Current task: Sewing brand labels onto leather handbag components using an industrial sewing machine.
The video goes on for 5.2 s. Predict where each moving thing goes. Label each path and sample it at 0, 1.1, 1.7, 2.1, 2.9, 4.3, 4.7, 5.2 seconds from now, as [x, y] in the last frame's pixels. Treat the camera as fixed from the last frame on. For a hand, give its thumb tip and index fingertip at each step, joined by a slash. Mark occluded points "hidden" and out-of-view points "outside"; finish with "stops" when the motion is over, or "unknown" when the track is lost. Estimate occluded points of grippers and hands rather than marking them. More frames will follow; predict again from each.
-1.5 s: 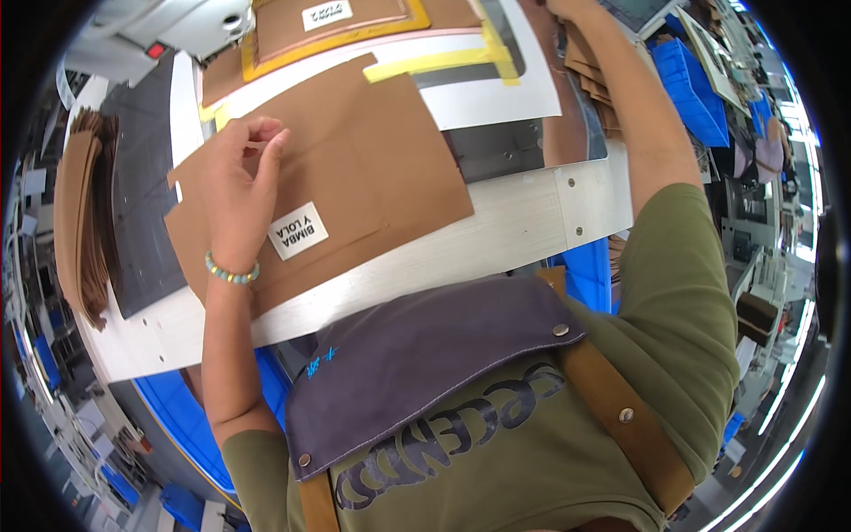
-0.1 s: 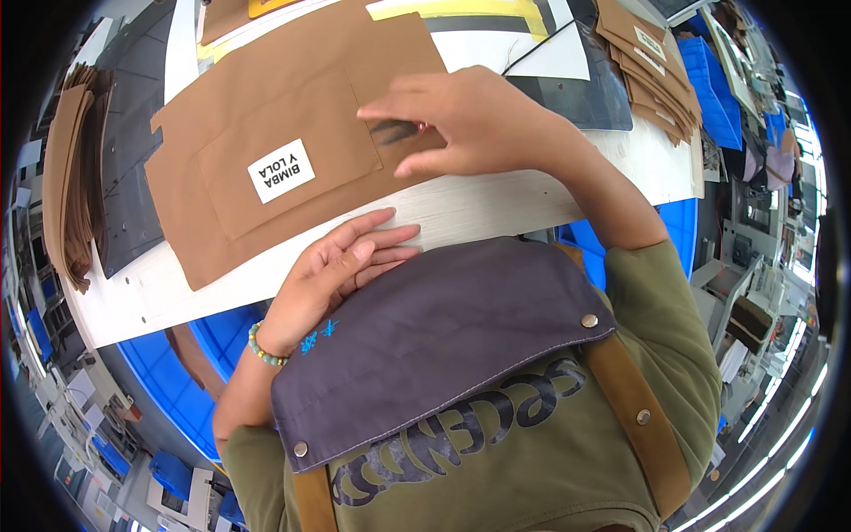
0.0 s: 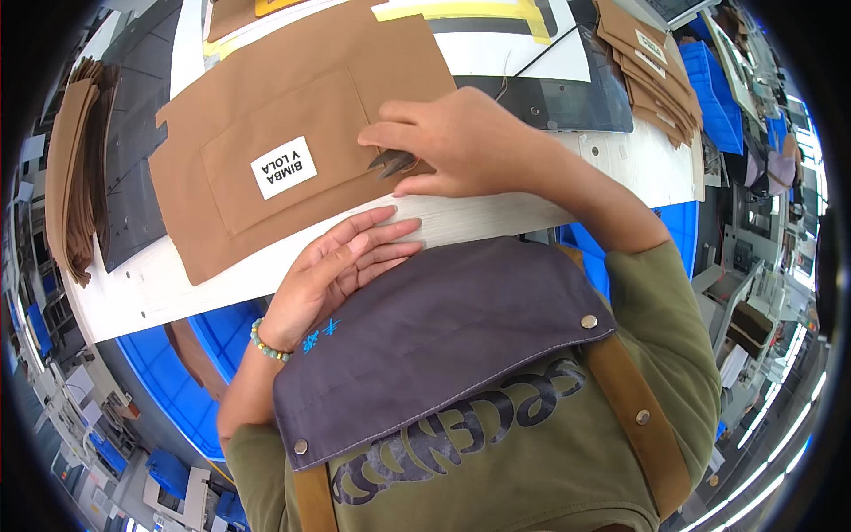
brown bag panel with white brand label: [298, 129] [242, 34] [247, 33] [250, 30] [254, 31] [255, 30] [258, 30] [252, 32]
red and black thread snips on a cord: [399, 158] outside outside outside outside outside outside outside
left hand: [361, 235]/[395, 209] outside outside outside outside outside outside outside
right hand: [404, 180]/[386, 145] outside [341, 0]/outside outside/[358, 2] outside/[363, 7] outside/[357, 5] outside/[372, 15] outside

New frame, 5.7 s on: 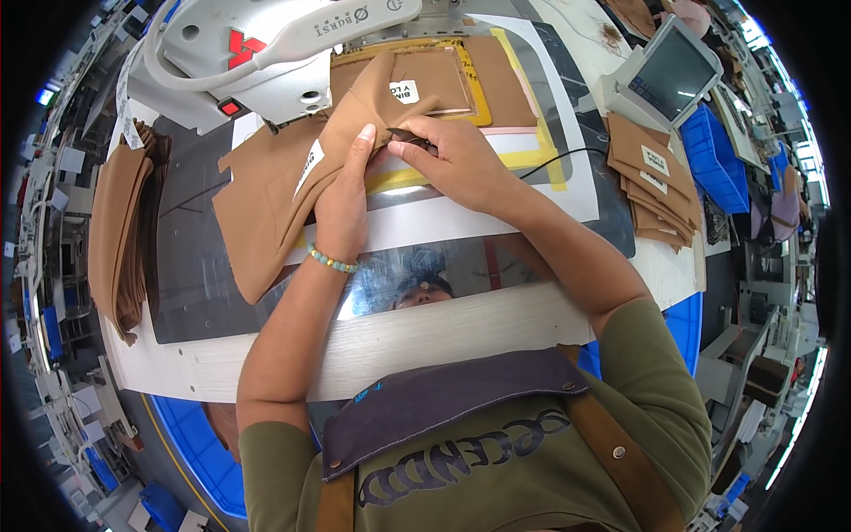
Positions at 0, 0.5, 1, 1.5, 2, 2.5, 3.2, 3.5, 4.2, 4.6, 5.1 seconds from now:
red and black thread snips on a cord: [415, 140] [418, 137] [467, 120] [418, 141] [419, 139] [418, 139] [418, 139] [417, 139] [417, 156] [412, 148] [403, 144]
left hand: [364, 132]/[371, 121] [365, 133]/[373, 122] [370, 132]/[385, 124] [366, 130]/[371, 120] [367, 134]/[373, 123] [365, 134]/[371, 123] [367, 133]/[367, 123] [370, 135]/[375, 127] [361, 133]/[376, 129] [359, 132]/[377, 131] [362, 137]/[381, 136]
right hand: [393, 150]/[399, 147] [391, 143]/[401, 147] [449, 72]/[454, 119] [397, 152]/[412, 154] [397, 149]/[407, 149] [397, 149]/[404, 145] [399, 149]/[405, 144] [397, 148]/[407, 147] [385, 180]/[402, 164] [389, 158]/[413, 154] [389, 153]/[416, 155]

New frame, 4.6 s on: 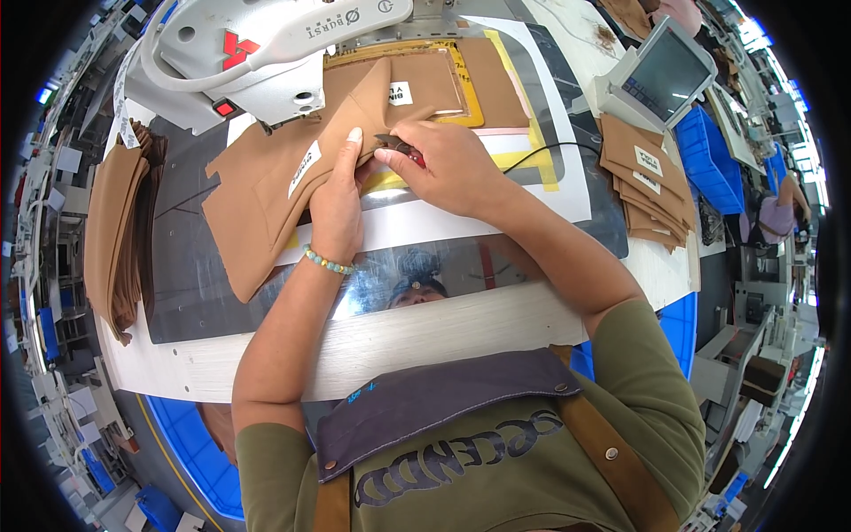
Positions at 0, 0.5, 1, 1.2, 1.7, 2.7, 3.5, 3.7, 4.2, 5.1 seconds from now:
brown bag panel with white brand label: [300, 160] [302, 158] [300, 159] [298, 160] [302, 162] [304, 160] [305, 161] [303, 159] [293, 178] [325, 178]
red and black thread snips on a cord: [404, 149] [396, 145] [405, 190] [409, 211] [412, 158] [391, 145] [407, 155] [455, 134] [487, 194] [521, 270]
left hand: [352, 133]/[370, 132] [355, 138]/[374, 137] [351, 136]/[368, 130] [350, 131]/[367, 124] [358, 133]/[380, 129] [359, 139]/[376, 137] [353, 132]/[377, 126] [344, 129]/[373, 121] [369, 132]/[382, 125] [524, 305]/[527, 308]
right hand: [381, 159]/[405, 155] [381, 154]/[408, 156] [381, 160]/[403, 163] [391, 243]/[396, 209] [406, 159]/[382, 143] [383, 159]/[407, 151] [382, 163]/[379, 135] [412, 154]/[407, 144] [632, 259]/[619, 216] [711, 207]/[687, 187]

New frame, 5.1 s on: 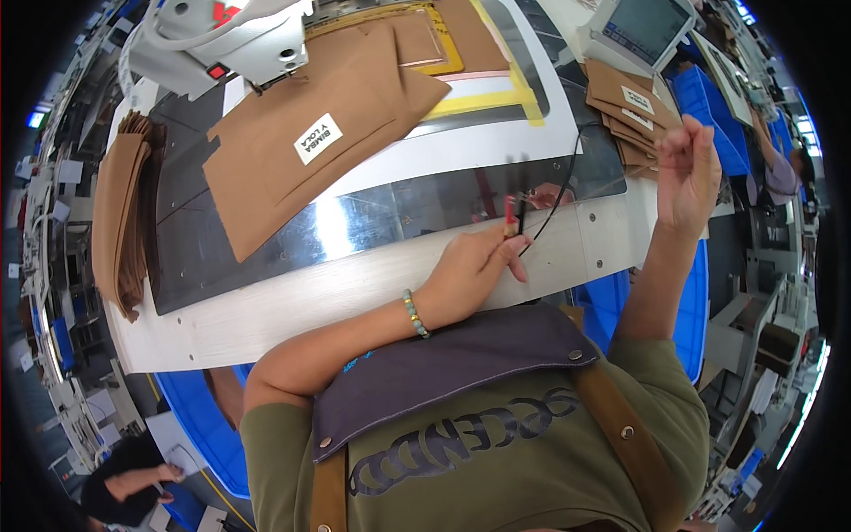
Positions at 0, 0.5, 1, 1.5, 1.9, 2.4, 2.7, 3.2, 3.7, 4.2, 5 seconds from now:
brown bag panel with white brand label: [312, 133] [312, 133] [312, 133] [313, 125] [337, 140] [414, 229] [425, 243] stops
red and black thread snips on a cord: [515, 206] [471, 180] [516, 210] [570, 115] [572, 121] [572, 121] [572, 121] [572, 121] [572, 110] [573, 100] [359, 135]
left hand: [520, 240]/[525, 247] [496, 213]/[515, 227] [522, 251]/[523, 241] [330, 189]/[333, 156] [330, 207]/[344, 181] [403, 316]/[421, 252] [410, 327]/[434, 276] [274, 172]/[268, 134] [265, 170]/[264, 139] [277, 147]/[286, 114] [327, 170]/[312, 126]
right hand: [703, 132]/[675, 113] [783, 330]/[778, 306] [589, 265]/[575, 248] [567, 117]/[567, 100] [443, 148]/[405, 118] [513, 299]/[494, 277] [513, 322]/[500, 311] [477, 170]/[466, 160] [488, 118]/[481, 108] [579, 123]/[566, 94] [364, 152]/[353, 127]

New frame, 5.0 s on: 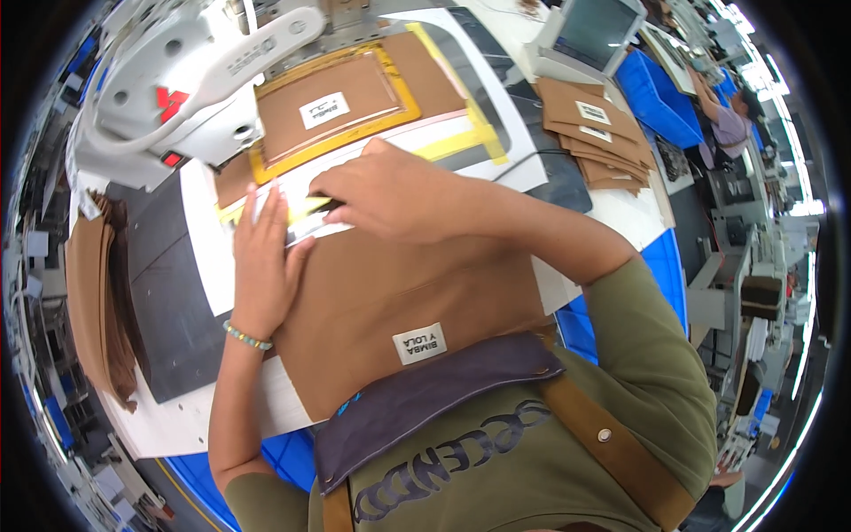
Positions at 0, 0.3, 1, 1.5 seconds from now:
red and black thread snips on a cord: [328, 205] [315, 179] [297, 193] [491, 203]
left hand: [299, 237]/[276, 194] [310, 259]/[286, 213] [309, 262]/[294, 217] [245, 315]/[231, 298]
right hand: [336, 221]/[321, 195] [314, 192]/[299, 166] [305, 194]/[279, 185] [490, 143]/[478, 109]

